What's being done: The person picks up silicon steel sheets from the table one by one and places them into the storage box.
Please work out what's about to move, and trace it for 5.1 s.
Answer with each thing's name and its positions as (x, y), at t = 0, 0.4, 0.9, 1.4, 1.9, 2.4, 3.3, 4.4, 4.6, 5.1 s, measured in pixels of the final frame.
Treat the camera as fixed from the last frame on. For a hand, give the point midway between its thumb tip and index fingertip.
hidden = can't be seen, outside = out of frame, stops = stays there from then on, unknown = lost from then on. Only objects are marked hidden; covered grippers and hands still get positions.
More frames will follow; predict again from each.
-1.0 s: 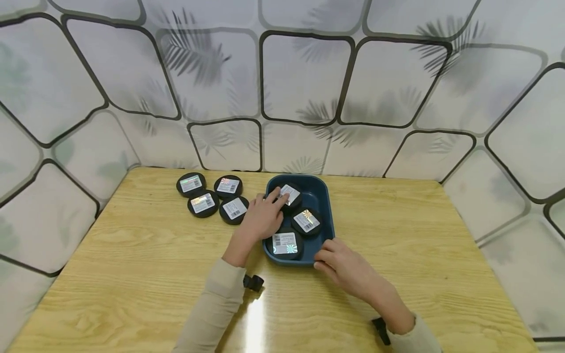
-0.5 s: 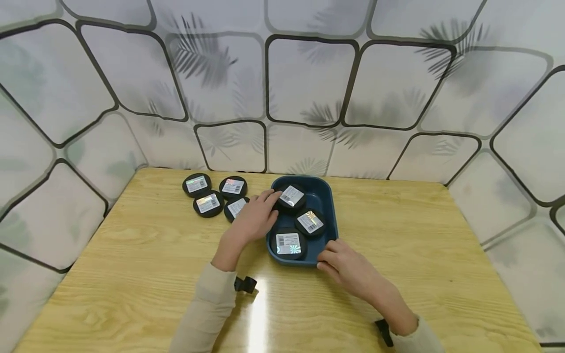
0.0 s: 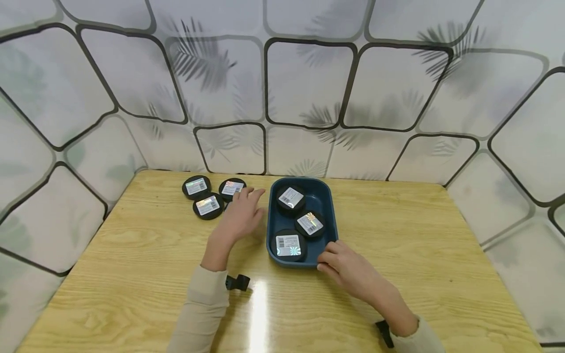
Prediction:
left hand: (263, 199) (251, 209) (255, 211) (250, 216) (243, 207) (241, 208) (244, 210) (247, 210) stops

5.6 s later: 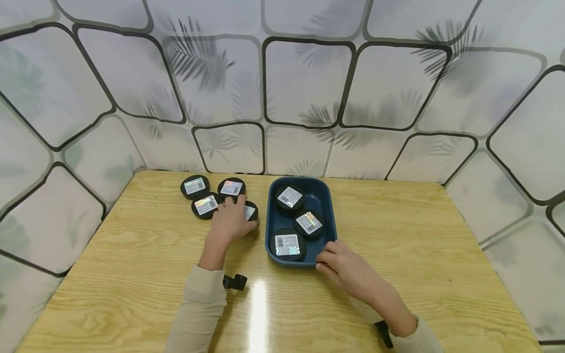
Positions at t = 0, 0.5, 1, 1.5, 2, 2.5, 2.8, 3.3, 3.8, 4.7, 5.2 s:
black round silicon steel sheet with label: (245, 213) (250, 219) (253, 219) (253, 214) (253, 212) (254, 205) (260, 207) (268, 208) (280, 206) (299, 211) (303, 212)
left hand: (250, 209) (258, 217) (260, 217) (260, 212) (260, 208) (261, 203) (267, 205) (273, 205) (286, 204) (306, 210) (310, 212)

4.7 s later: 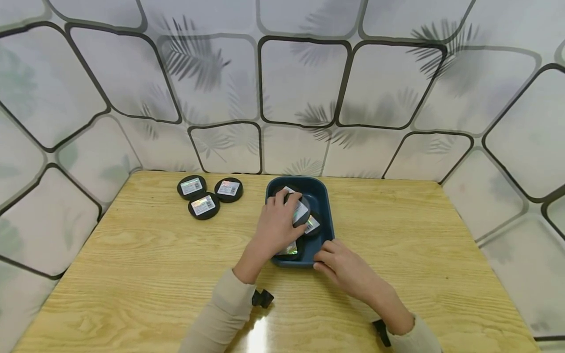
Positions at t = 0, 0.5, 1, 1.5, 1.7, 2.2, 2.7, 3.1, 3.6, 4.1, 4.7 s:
black round silicon steel sheet with label: (296, 211) (300, 212) (301, 215) (302, 217) (303, 218) (306, 219) stops
left hand: (304, 209) (308, 211) (307, 214) (308, 214) (309, 215) (314, 219) (315, 218) (316, 215) (308, 207) (236, 185) (212, 190)

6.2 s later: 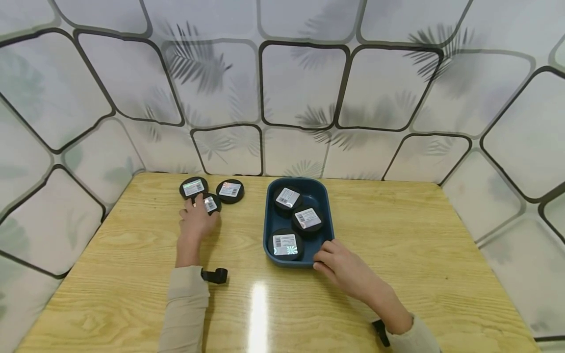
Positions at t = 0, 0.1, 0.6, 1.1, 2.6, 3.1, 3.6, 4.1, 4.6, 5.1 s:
black round silicon steel sheet with label: (207, 205) (206, 205) (208, 206) (209, 207) (209, 208) (219, 208) (242, 210) (242, 210) (242, 213) (243, 217)
left hand: (208, 202) (208, 202) (210, 203) (211, 205) (212, 206) (225, 207) (247, 209) (246, 210) (246, 212) (246, 216)

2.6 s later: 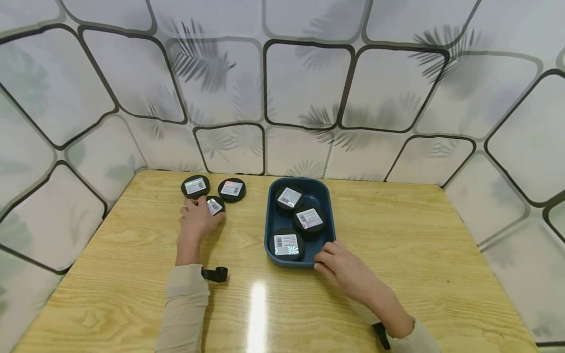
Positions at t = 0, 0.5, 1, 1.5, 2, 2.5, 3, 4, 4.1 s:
black round silicon steel sheet with label: (211, 207) (221, 207) (243, 209) (243, 209) (244, 212) (244, 216) (243, 219) stops
left hand: (213, 205) (226, 206) (248, 208) (247, 209) (247, 211) (248, 215) (247, 219) stops

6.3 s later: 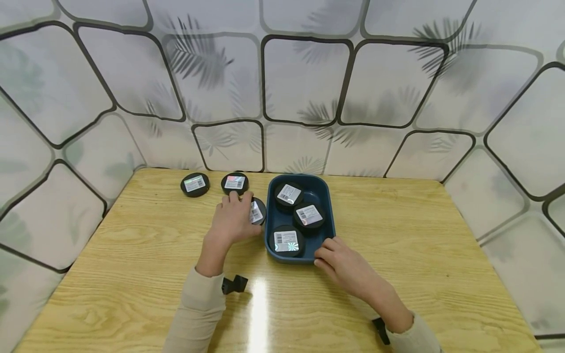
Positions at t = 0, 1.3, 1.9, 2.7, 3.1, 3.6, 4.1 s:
black round silicon steel sheet with label: (252, 212) (274, 215) (281, 225) (286, 234) (287, 235) (286, 235) hidden
left hand: (257, 210) (279, 215) (286, 225) (294, 233) stops

